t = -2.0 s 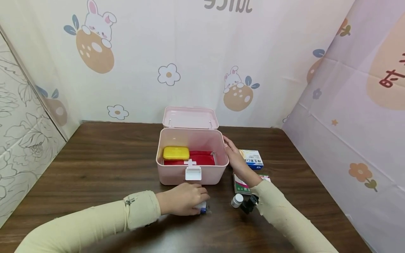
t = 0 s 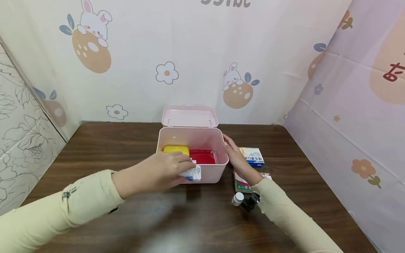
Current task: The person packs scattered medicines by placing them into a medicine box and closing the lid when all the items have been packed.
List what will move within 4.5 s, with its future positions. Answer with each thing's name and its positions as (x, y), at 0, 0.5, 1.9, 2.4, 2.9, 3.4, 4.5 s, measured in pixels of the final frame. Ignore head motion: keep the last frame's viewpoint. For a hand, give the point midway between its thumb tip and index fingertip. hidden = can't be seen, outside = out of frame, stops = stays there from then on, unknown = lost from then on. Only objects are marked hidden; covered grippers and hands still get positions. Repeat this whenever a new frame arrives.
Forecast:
white and blue gauze packet: (189, 173) (179, 153) (177, 161) (178, 161) (178, 161) (173, 162) (173, 162)
left hand: (195, 174) (189, 155) (188, 161) (188, 161) (186, 161) (189, 155) (240, 201)

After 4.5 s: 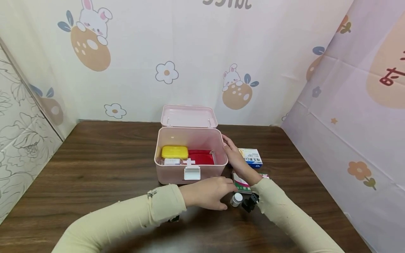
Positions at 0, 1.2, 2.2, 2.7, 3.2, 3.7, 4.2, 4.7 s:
small white pill bottle: (236, 200) (234, 201) (220, 199) (203, 175) (189, 153) (177, 138) (173, 138) (173, 141)
left hand: (239, 202) (244, 204) (229, 204) (211, 177) (195, 155) (183, 140) (179, 140) (179, 145)

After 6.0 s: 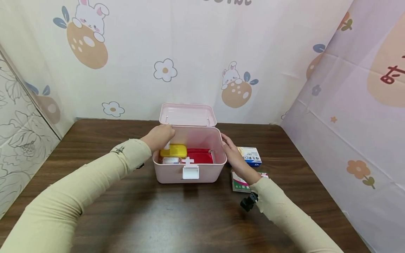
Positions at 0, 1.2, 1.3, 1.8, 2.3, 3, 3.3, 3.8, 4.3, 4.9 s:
white, green and magenta medicine carton: (243, 183) (243, 183) (243, 183) (243, 183) (243, 183) (243, 183) (249, 183) (249, 182) (248, 179) (249, 162)
left hand: (174, 140) (164, 130) (163, 132) stops
right hand: (227, 138) (228, 138) (228, 139) (228, 139) (229, 139) (242, 166) (248, 179) (253, 184) (255, 180) (258, 164)

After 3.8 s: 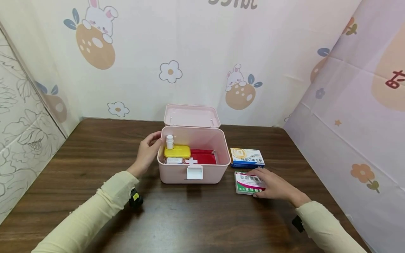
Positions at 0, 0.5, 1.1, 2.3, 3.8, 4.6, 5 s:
white, green and magenta medicine carton: (253, 183) (253, 180) (255, 163) (222, 136) (202, 146) (200, 150) (200, 150)
right hand: (256, 186) (258, 181) (262, 166) (228, 139) (204, 148) (202, 152) (202, 152)

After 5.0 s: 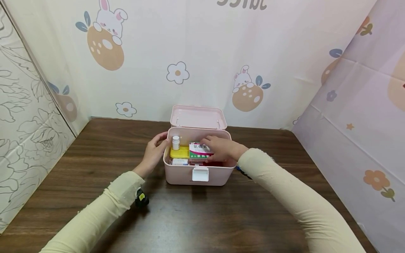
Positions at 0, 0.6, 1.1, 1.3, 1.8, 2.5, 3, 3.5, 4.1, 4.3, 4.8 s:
white, blue and orange vitamin carton: (239, 169) (239, 169) (239, 169) (239, 169) (239, 169) (239, 169) (252, 161) (252, 161) (259, 153) (259, 146) (249, 133)
right hand: (208, 153) (207, 155) (214, 143) (225, 135) (255, 141) (257, 158) (255, 161) (255, 161) (262, 151) (262, 144) (251, 131)

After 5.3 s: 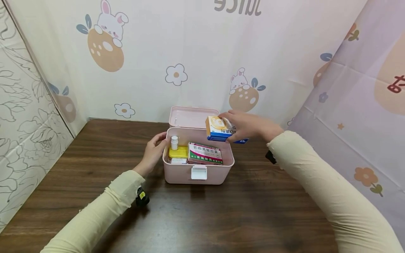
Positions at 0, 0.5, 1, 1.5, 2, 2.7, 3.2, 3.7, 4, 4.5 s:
white, blue and orange vitamin carton: (224, 130) (210, 135) (207, 140) (206, 144) (206, 147) stops
right hand: (228, 129) (214, 134) (211, 139) (209, 144) (208, 148) (209, 147) (217, 134) (230, 118) (230, 116) (226, 121)

